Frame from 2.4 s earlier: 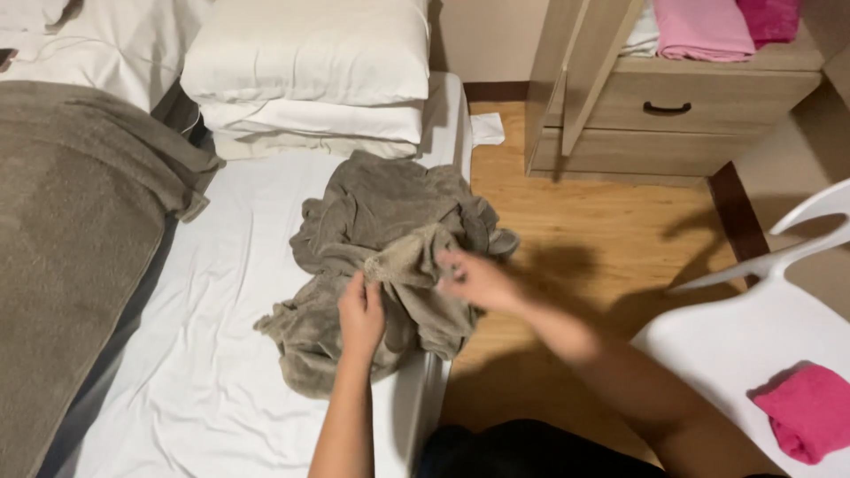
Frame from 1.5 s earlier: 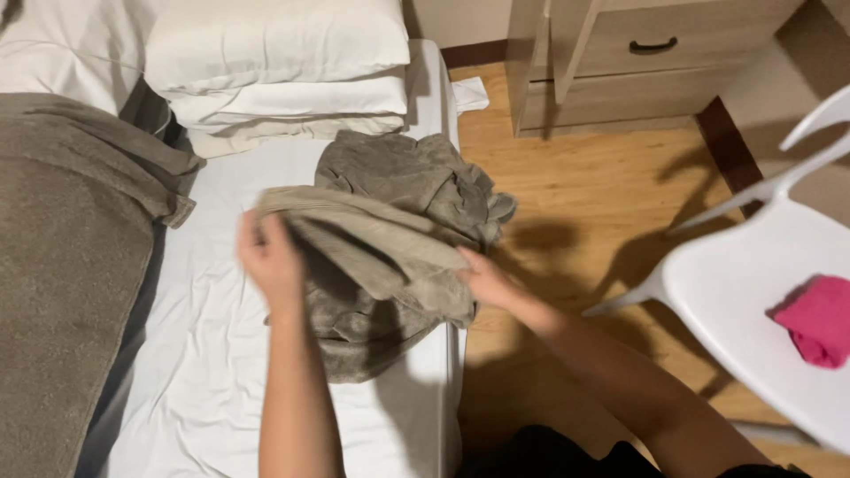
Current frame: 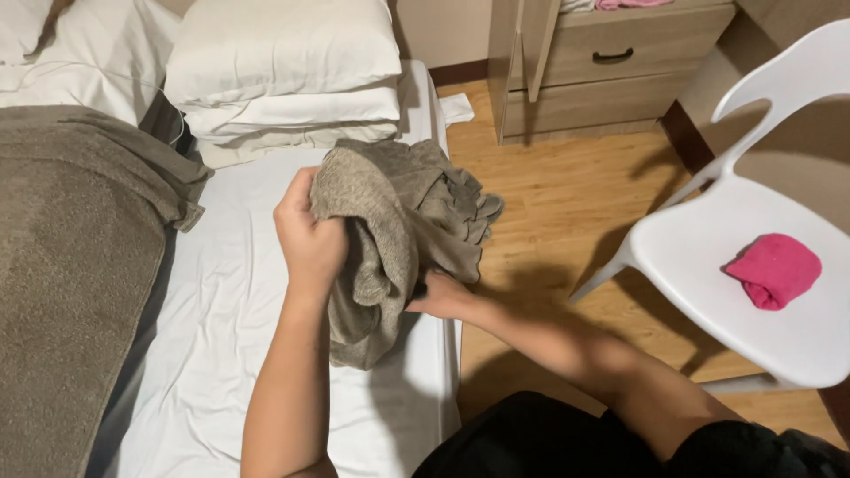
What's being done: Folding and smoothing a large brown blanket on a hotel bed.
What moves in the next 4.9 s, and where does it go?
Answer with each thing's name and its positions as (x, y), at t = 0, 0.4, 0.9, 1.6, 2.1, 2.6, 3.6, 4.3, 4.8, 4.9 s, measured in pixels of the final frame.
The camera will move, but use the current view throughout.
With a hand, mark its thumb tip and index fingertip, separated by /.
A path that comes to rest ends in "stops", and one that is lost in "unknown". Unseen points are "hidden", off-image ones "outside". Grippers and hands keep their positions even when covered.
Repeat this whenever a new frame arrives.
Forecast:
brown fleece blanket: (392, 239) (395, 239) (387, 203) (410, 232) (402, 229) (419, 239) (424, 276) (441, 292) (448, 299) (434, 301)
left hand: (329, 196)/(338, 172) (337, 165)/(338, 140) (224, 184)/(220, 162) (379, 204)/(383, 185) (414, 275)/(412, 228) (487, 326)/(479, 298) (437, 395)/(440, 352) (444, 435)/(434, 395) (430, 412)/(427, 385) (423, 410)/(423, 388)
right hand: (403, 310)/(422, 272) (396, 298)/(400, 284) (520, 127)/(516, 125) (413, 287)/(402, 262) (435, 299)/(429, 283) (473, 309)/(470, 298) (587, 294)/(579, 280) (540, 407)/(535, 388) (551, 420)/(541, 404) (545, 440)/(535, 427)

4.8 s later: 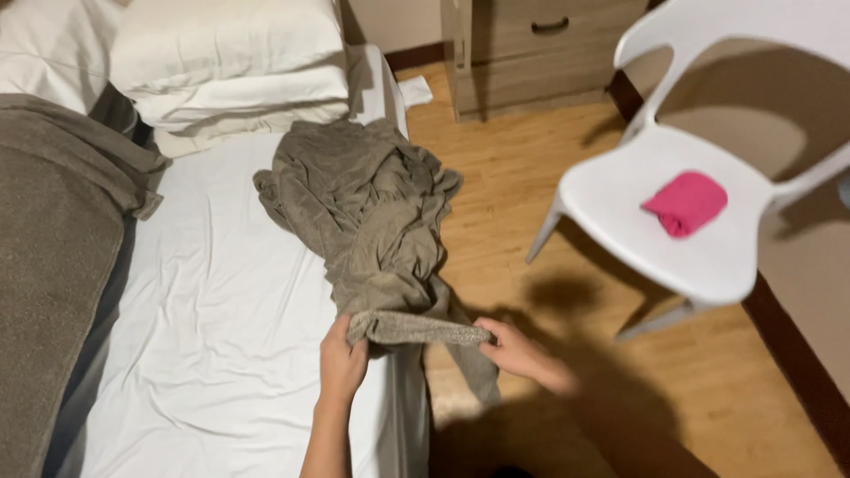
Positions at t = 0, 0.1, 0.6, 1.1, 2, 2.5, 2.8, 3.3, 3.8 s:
brown fleece blanket: (379, 239) (366, 241) (358, 275) (355, 300) (332, 331) (360, 321) (363, 302) (340, 323) (307, 403)
left hand: (360, 336)/(357, 312) (355, 337)/(356, 319) (315, 427)/(308, 395) (244, 464)/(237, 437) outside outside (314, 476)/(316, 456) outside/(269, 477) outside
right hand: (480, 346)/(472, 334) (473, 363)/(465, 354) (432, 388)/(432, 376) (424, 395)/(423, 393) outside/(380, 474) outside/(406, 473) outside/(416, 472) outside/(393, 475) outside

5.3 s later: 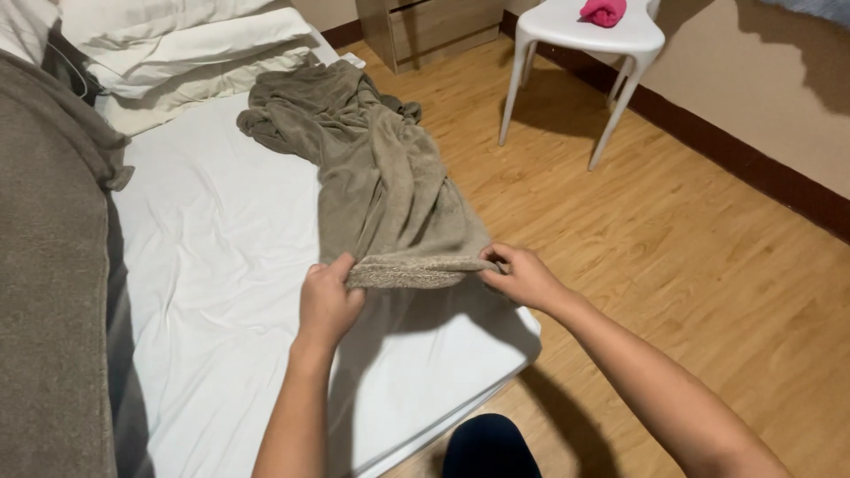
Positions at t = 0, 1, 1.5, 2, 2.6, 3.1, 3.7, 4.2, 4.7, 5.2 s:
brown fleece blanket: (375, 175) (371, 216) (370, 248) (338, 255) (302, 255) (283, 281) (289, 270) (294, 279) (296, 271) (308, 270)
left hand: (351, 285)/(358, 266) (352, 370)/(361, 337) (300, 399)/(302, 368) (302, 393)/(308, 363) (255, 327)/(261, 301) (245, 376)/(253, 342) (160, 346)/(155, 322) (76, 409)/(51, 409) (293, 409)/(280, 356) (297, 414)/(300, 387)
right hand: (482, 274)/(482, 261) (487, 358)/(475, 308) (525, 366)/(516, 355) (321, 396)/(300, 356) (339, 370)/(339, 351) (279, 362)/(273, 346) (314, 347)/(302, 321) (329, 351)/(322, 336) (325, 355)/(311, 348) (405, 350)/(399, 327)

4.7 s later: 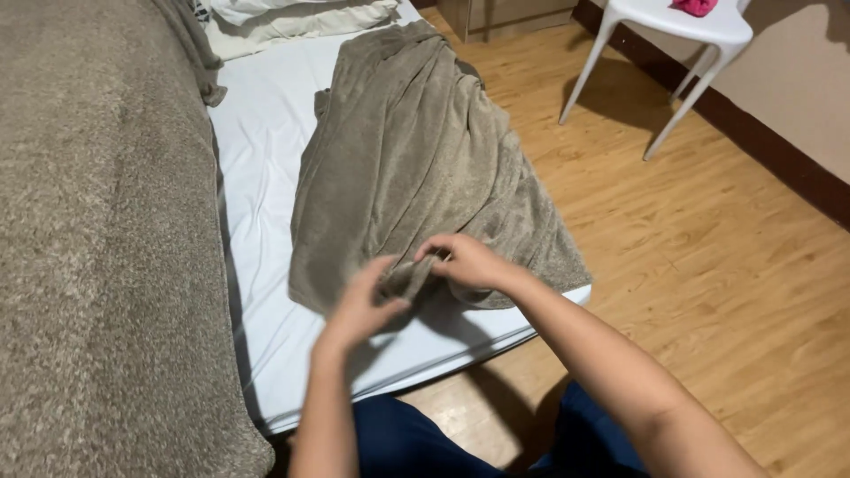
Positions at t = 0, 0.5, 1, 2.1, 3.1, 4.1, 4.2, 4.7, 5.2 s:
brown fleece blanket: (418, 186) (418, 193) (420, 213) (418, 235) (405, 250) (414, 239) stops
left hand: (405, 304)/(397, 258) (419, 301)/(425, 279) (444, 354)/(459, 329) (332, 299)/(329, 299) (319, 324)/(312, 323) (440, 301)/(430, 298) (460, 293)/(458, 297) (493, 298)/(480, 296) (551, 297)/(543, 297)
right hand: (434, 264)/(421, 257) (480, 287)/(474, 267) (543, 334)/(524, 319) (398, 329)/(396, 321) (414, 394)/(398, 397) (544, 284)/(547, 288) (534, 284)/(544, 279) (556, 284)/(552, 290) (587, 273)/(580, 282)

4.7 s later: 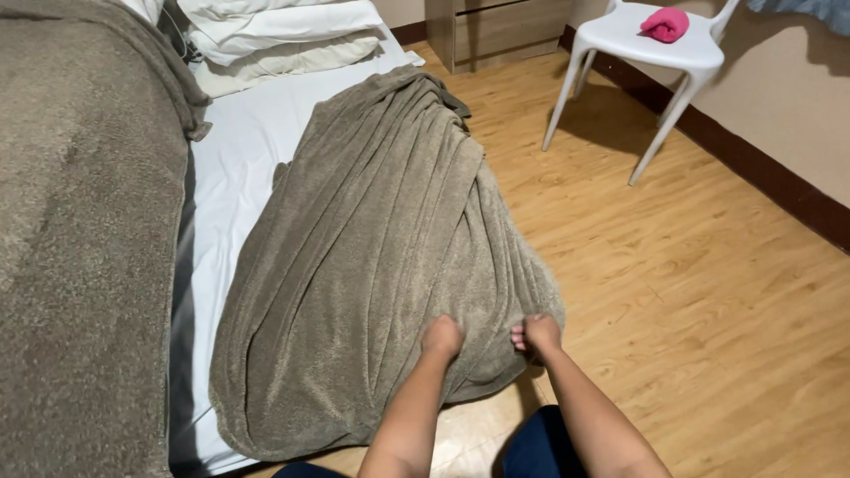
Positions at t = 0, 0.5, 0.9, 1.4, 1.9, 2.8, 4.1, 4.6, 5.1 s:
brown fleece blanket: (385, 266) (379, 262) (386, 261) (381, 260) (370, 250) (379, 262) (383, 265) (393, 246) (387, 213)
left hand: (462, 329)/(449, 326) (517, 329)/(511, 329) (421, 317)/(417, 316) (387, 341)/(385, 342) (311, 318)/(307, 319) (281, 386)/(266, 371) (316, 340)/(317, 337) (283, 295)/(280, 295) (244, 276)/(241, 267)
right hand: (527, 315)/(524, 321) (558, 304)/(552, 313) (445, 330)/(460, 332) (453, 354)/(455, 353) (373, 320)/(396, 318) (367, 389)/(376, 384) (389, 303)/(388, 306) (333, 274)/(332, 273) (301, 261)/(303, 266)

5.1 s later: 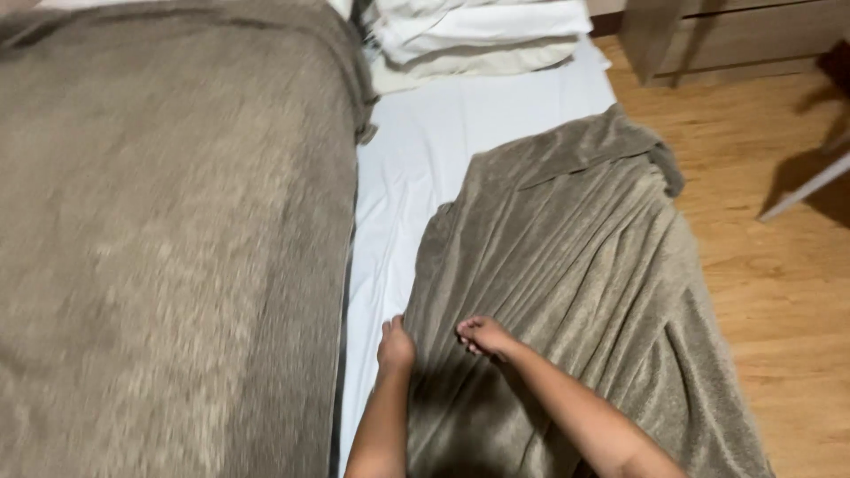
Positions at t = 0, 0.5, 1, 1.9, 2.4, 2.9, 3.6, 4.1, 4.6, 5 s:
brown fleece blanket: (571, 305) (585, 311) (582, 327) (593, 331) (598, 318) (599, 322) (580, 304) (572, 308) (559, 313) (519, 277)
left hand: (400, 331)/(398, 316) (409, 314)/(410, 319) (430, 291)/(425, 303) (465, 296)/(462, 287) (463, 256)/(463, 252) (472, 250)/(464, 245) (425, 198)/(424, 185) (448, 224)/(442, 191) (392, 209)/(402, 182) (389, 162)/(386, 147)
right hand: (458, 329)/(457, 331) (450, 283)/(452, 295) (439, 320)/(440, 307) (495, 237)/(502, 231) (499, 257)/(491, 258) (491, 250)/(488, 241) (534, 252)/(532, 228) (463, 217)/(454, 202) (565, 232)/(555, 214) (545, 112)/(544, 96)

